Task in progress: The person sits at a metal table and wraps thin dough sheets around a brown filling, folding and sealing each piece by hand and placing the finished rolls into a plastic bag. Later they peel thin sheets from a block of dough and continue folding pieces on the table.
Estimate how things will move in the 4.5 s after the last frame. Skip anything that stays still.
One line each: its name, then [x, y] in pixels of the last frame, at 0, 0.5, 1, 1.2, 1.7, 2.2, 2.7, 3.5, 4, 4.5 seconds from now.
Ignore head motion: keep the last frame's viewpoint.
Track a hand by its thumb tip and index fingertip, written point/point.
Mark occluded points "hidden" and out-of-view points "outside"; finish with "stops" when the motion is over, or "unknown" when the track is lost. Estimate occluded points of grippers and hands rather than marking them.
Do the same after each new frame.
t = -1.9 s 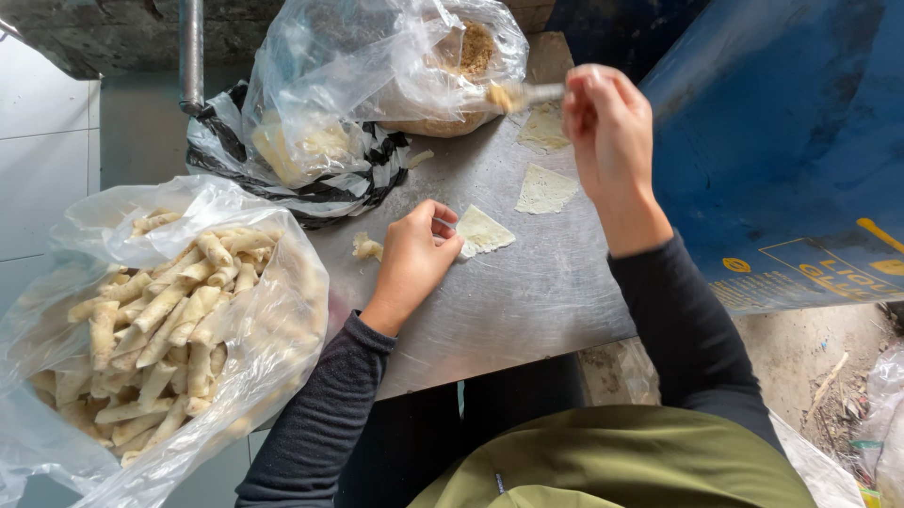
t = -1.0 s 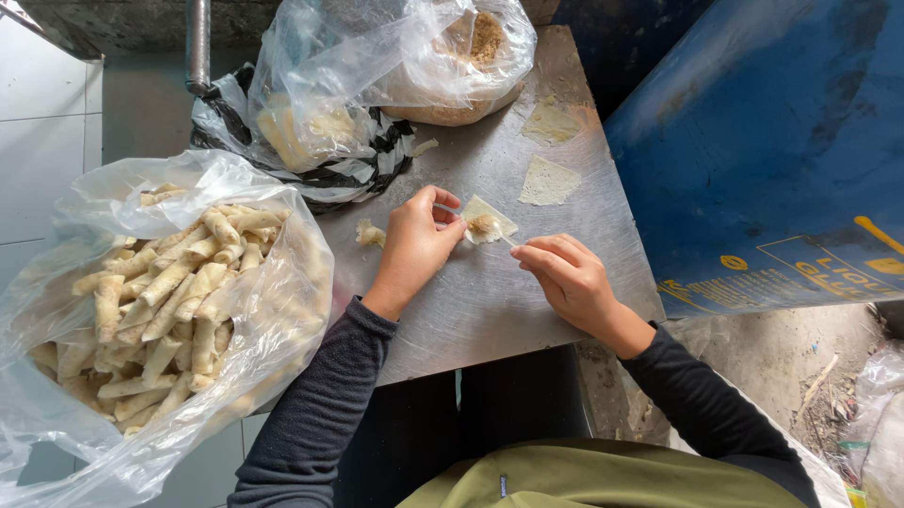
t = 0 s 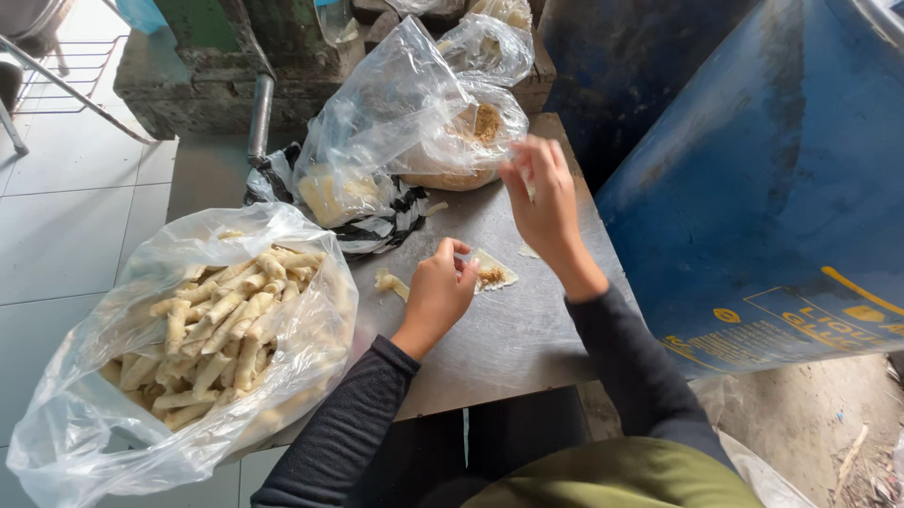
thin dough wrapper: [492, 272] [491, 271] [486, 270] [486, 267] [487, 265] [485, 265] [484, 260] [483, 254] [477, 236] [362, 219]
left hand: [475, 265]/[465, 252] [483, 274]/[473, 252] [484, 271]/[474, 262] [480, 280]/[474, 269] [487, 270]/[478, 264] [483, 275]/[474, 267] [482, 263]/[474, 256] [481, 260]/[472, 256] [478, 218]/[465, 218] [349, 227]/[340, 242]
right hand: [500, 168]/[509, 148] [513, 276]/[520, 271] [498, 284]/[498, 269] [499, 281]/[494, 271] [491, 268]/[488, 267] [495, 275]/[498, 269] [484, 266]/[498, 258] [491, 258]/[493, 251] [507, 207]/[516, 204] [521, 240]/[527, 236]

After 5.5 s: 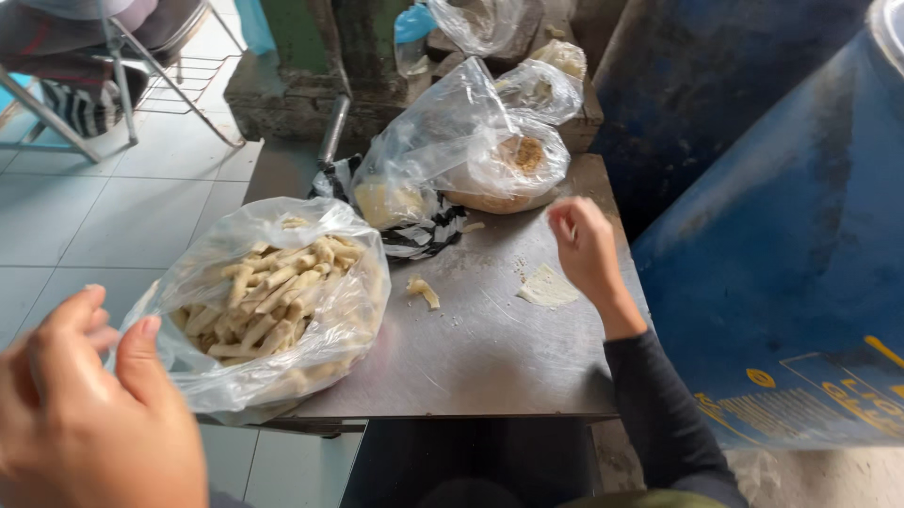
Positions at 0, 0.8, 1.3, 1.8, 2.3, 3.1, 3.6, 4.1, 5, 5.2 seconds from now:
small clear plastic spoon: hidden hidden [542, 148] [574, 234] [555, 297] [534, 152] [575, 172] [562, 288] [540, 150] hidden
left hand: [160, 337]/[122, 318] [537, 293]/[527, 290] [525, 290]/[517, 280] [519, 292]/[513, 280] [518, 293]/[512, 280] [517, 294]/[512, 279] [518, 294]/[513, 280] [517, 292]/[512, 278] [518, 295]/[518, 280] [531, 298]/[526, 283]
right hand: [549, 221]/[550, 215] [527, 116]/[524, 119] [573, 116]/[556, 129] [622, 218]/[607, 226] [593, 296]/[582, 297] [555, 118]/[544, 131] [627, 157]/[611, 165] [598, 280]/[585, 284] [562, 162]/[555, 147] [556, 200]/[566, 186]

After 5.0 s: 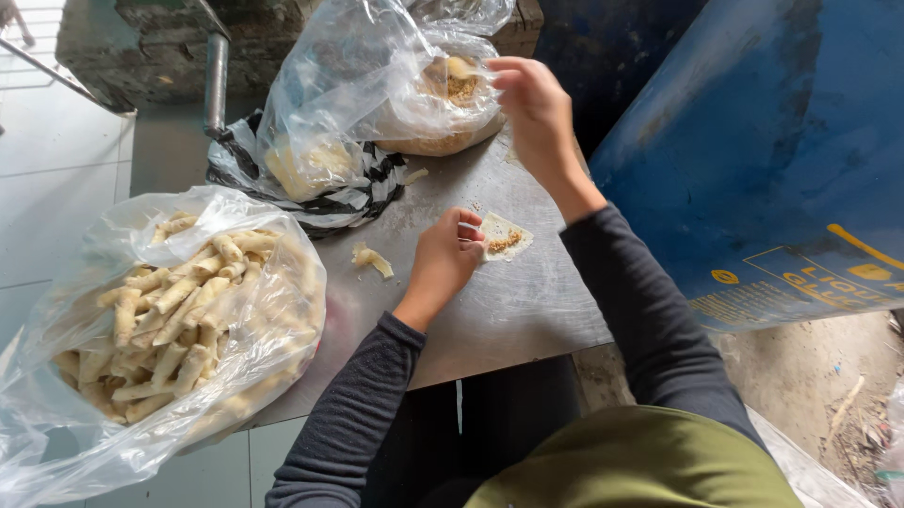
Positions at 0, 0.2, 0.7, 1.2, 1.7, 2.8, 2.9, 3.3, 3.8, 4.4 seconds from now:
thin dough wrapper: [503, 237] [505, 239] [504, 238] [503, 235] [496, 232] [493, 232] [493, 229] [488, 223] [489, 217] [505, 279]
left hand: [477, 242]/[475, 226] [491, 243]/[484, 228] [496, 243]/[489, 232] [500, 251]/[493, 239] [496, 248]/[490, 245] [489, 242]/[484, 235] [492, 240]/[485, 236] [489, 229]/[478, 225] [487, 221]/[478, 221] [503, 289]/[494, 289]
right hand: [500, 83]/[489, 64] [501, 129]/[510, 111] [531, 233]/[536, 228] [521, 236]/[525, 227] [504, 258]/[501, 246] [503, 237]/[503, 230] [509, 243]/[509, 235] [494, 231]/[502, 219] [493, 219]/[503, 211] [517, 276]/[520, 270]

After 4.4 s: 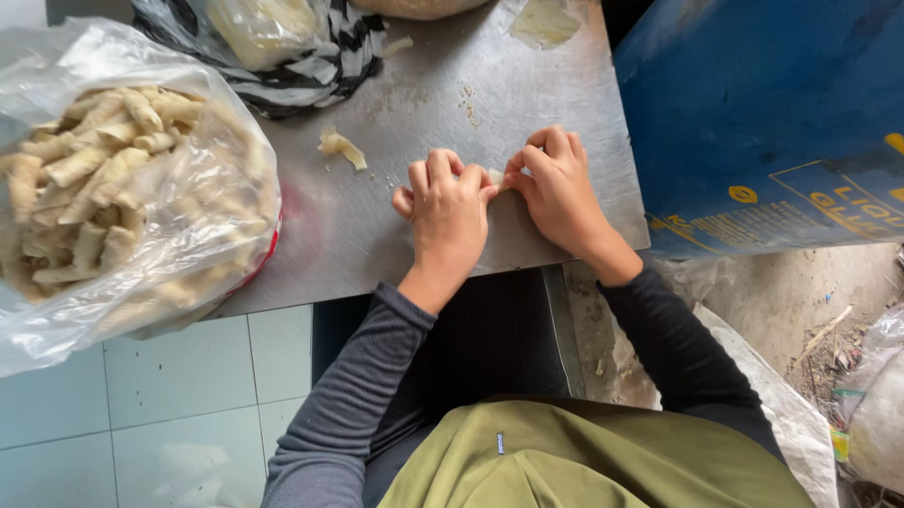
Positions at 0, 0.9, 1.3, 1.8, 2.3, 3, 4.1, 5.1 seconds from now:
thin dough wrapper: [497, 181] [438, 149] [361, 167] [243, 194] [90, 230] stops
thin dough wrapper: [544, 24] [544, 24] [544, 24] [544, 24] [544, 24] [568, 14] [473, 121] [466, 121]
crumpled dough scrap: [342, 148] [342, 148] [483, 130] [659, 107] hidden hidden hidden hidden
clear plastic bag of dough sheets: [268, 25] [268, 25] [268, 25] [268, 25] [268, 25] [268, 25] [268, 25] outside
left hand: [493, 191]/[482, 191] [447, 149]/[429, 151] [24, 217]/[6, 235] [119, 163]/[67, 142] [398, 143]/[396, 120] outside [459, 114]/[445, 92] [364, 15]/outside
right hand: [511, 178]/[515, 171] [504, 133]/[501, 100] [343, 153]/[325, 143] [667, 110]/[664, 112] [676, 91]/[664, 80] [574, 8]/[580, 2] outside outside

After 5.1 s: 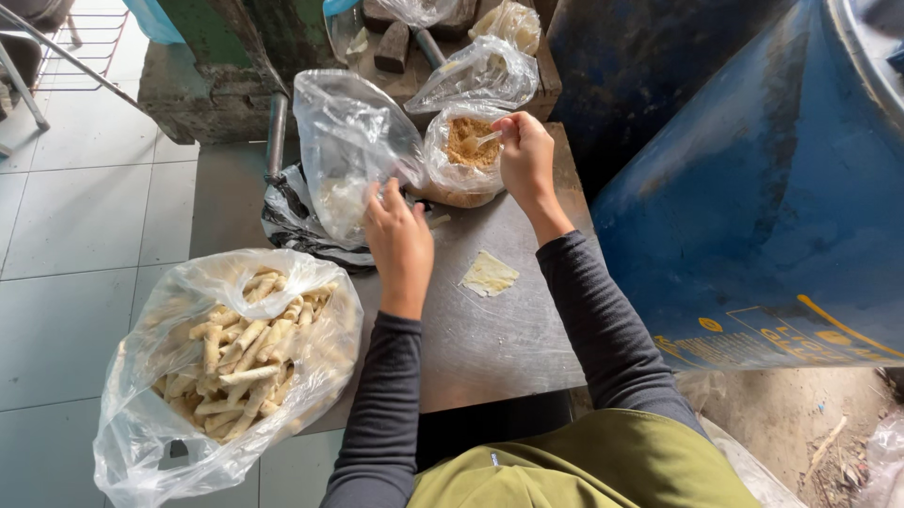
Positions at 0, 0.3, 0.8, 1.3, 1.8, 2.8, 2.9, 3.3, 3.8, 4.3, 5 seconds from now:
small clear plastic spoon: [487, 137] [499, 138] [526, 223] [508, 275] [536, 253] [473, 148] stops
left hand: [419, 205]/[392, 182] [468, 279]/[447, 270] [478, 275]/[466, 262] [473, 269]/[465, 259] [463, 268]/[468, 259] [486, 280]/[484, 276] [486, 280]/[483, 277] [490, 296]/[487, 283] [489, 278]/[484, 277] [478, 273]/[480, 275] [485, 279]/[482, 273]
right hand: [507, 118]/[500, 125] [529, 122]/[514, 131] [574, 212]/[558, 216] [536, 280]/[524, 276] [569, 262]/[558, 257] [518, 278]/[522, 266] [516, 278]/[520, 270] [504, 284]/[502, 267] [497, 284]/[493, 276] [497, 284]/[498, 275] [499, 274]/[499, 269]

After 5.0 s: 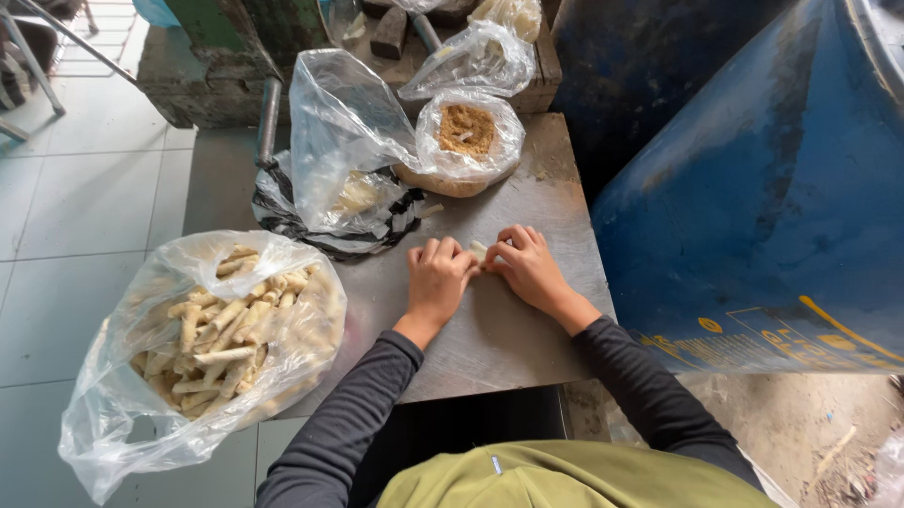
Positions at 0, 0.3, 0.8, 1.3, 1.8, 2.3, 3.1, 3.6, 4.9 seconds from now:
thin dough wrapper: [477, 257] [479, 251] [479, 265] [474, 254] [374, 281] hidden hidden hidden hidden
plastic bag of finished rolls: [215, 339] [215, 339] [215, 339] [215, 339] [215, 339] [194, 349] [224, 336] [214, 332] [209, 318]
left hand: [478, 271]/[475, 265] [474, 256]/[466, 252] [476, 274]/[469, 275] [456, 241]/[454, 237] [271, 476]/[257, 476] [103, 501]/[148, 414] outside/[164, 373] outside/[165, 386] [3, 420]/[63, 370]
right hand: [492, 266]/[492, 261] [484, 250]/[491, 246] [486, 266]/[493, 261] [485, 235]/[490, 228] [383, 283]/[388, 268] [223, 307]/[165, 305] [183, 340]/[172, 337] [288, 345]/[211, 329] [309, 235]/[305, 240]

